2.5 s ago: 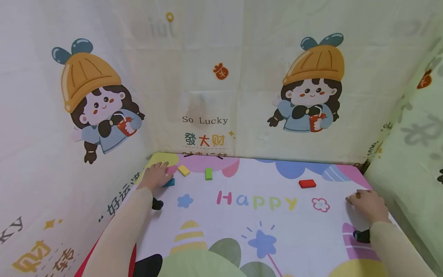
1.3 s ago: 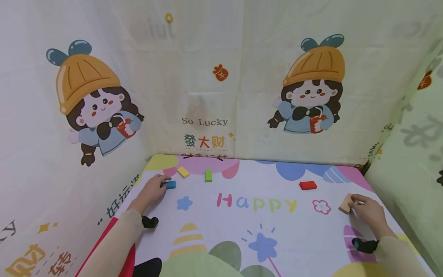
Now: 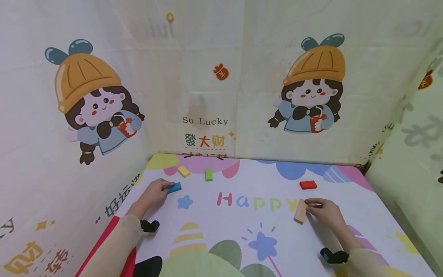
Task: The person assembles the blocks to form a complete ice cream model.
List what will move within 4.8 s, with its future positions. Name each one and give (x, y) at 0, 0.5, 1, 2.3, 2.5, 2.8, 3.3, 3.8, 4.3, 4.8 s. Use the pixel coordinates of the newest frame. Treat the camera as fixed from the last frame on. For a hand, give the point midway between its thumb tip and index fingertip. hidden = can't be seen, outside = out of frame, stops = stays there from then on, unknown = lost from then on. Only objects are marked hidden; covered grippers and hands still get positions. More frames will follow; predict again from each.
plain wooden block: (301, 212) (288, 215) (276, 217) (261, 222) (260, 223) stops
blue block: (174, 188) (182, 188) (190, 189) (214, 190) (218, 190) (226, 191) (234, 194) (243, 198) (249, 199) (249, 200)
left hand: (170, 188) (178, 189) (187, 191) (212, 191) (217, 192) (225, 193) (232, 194) (241, 198) (245, 198) (239, 195)
right hand: (309, 207) (293, 211) (280, 212) (264, 217) (264, 218) (263, 217) (262, 218) (260, 218) (263, 209) (269, 195)

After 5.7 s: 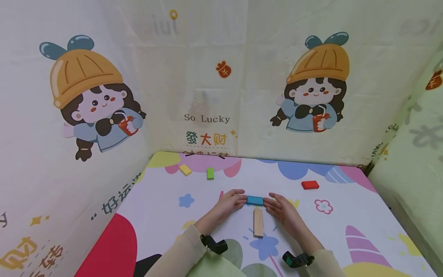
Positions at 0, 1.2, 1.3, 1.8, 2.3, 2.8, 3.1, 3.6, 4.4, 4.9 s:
red block: (310, 185) (310, 185) (310, 185) (310, 185) (310, 185) (309, 185) (309, 184) (307, 186) (293, 189) (283, 192)
left hand: (244, 196) (251, 205) (251, 206) (255, 218) (260, 230) stops

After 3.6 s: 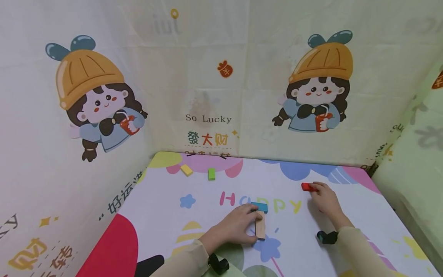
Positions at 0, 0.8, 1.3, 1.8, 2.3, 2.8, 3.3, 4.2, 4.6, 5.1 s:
red block: (309, 187) (296, 190) (285, 192) (278, 194) (270, 193) (263, 193) (261, 192) (260, 192) (258, 193) (258, 195)
left hand: (261, 232) (260, 232) (260, 232) (261, 232) (261, 233) (262, 230) (264, 228) (251, 188) (252, 189) (252, 192)
right hand: (315, 190) (304, 194) (293, 196) (285, 197) (278, 196) (271, 195) (269, 193) (274, 190) (273, 193) (273, 196)

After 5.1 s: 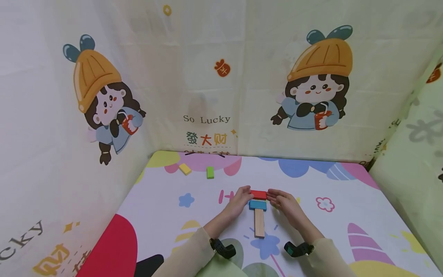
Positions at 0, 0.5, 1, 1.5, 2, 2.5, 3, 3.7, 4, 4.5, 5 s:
green block: (210, 172) (210, 172) (210, 172) (210, 172) (210, 172) (210, 171) (213, 175) (227, 177) (237, 182) (238, 184) (243, 186)
left hand: (252, 192) (253, 195) (255, 198) (249, 196) (235, 185) (216, 180) (219, 186) (230, 188) (236, 191) (234, 189) (239, 188)
right hand: (273, 196) (274, 197) (273, 199) (265, 205) (257, 227) (257, 226) (261, 231) stops

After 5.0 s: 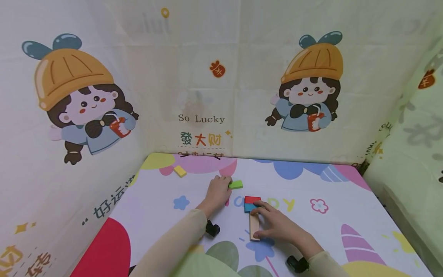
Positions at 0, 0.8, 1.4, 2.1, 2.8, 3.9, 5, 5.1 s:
green block: (236, 185) (245, 188) (246, 188) (251, 190) stops
left hand: (231, 187) (234, 182) (237, 184) (242, 189) (242, 191) (218, 181) (185, 172) (185, 173)
right hand: (252, 228) (259, 192) (260, 183) (265, 187) (266, 191) (253, 220) stops

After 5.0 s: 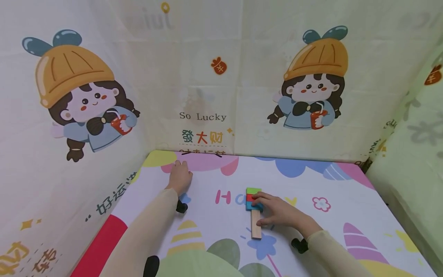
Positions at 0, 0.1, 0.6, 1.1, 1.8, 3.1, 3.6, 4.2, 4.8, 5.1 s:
yellow block: hidden hidden hidden hidden (216, 172) (235, 177) (244, 180) (244, 180) (249, 180) (252, 181)
left hand: (186, 170) (186, 171) (196, 173) (208, 175) (216, 175) (231, 179) (238, 179) (234, 176) (242, 178) (245, 179)
right hand: (254, 218) (254, 218) (254, 218) (254, 218) (254, 219) (254, 218) (253, 215) (268, 177) stops

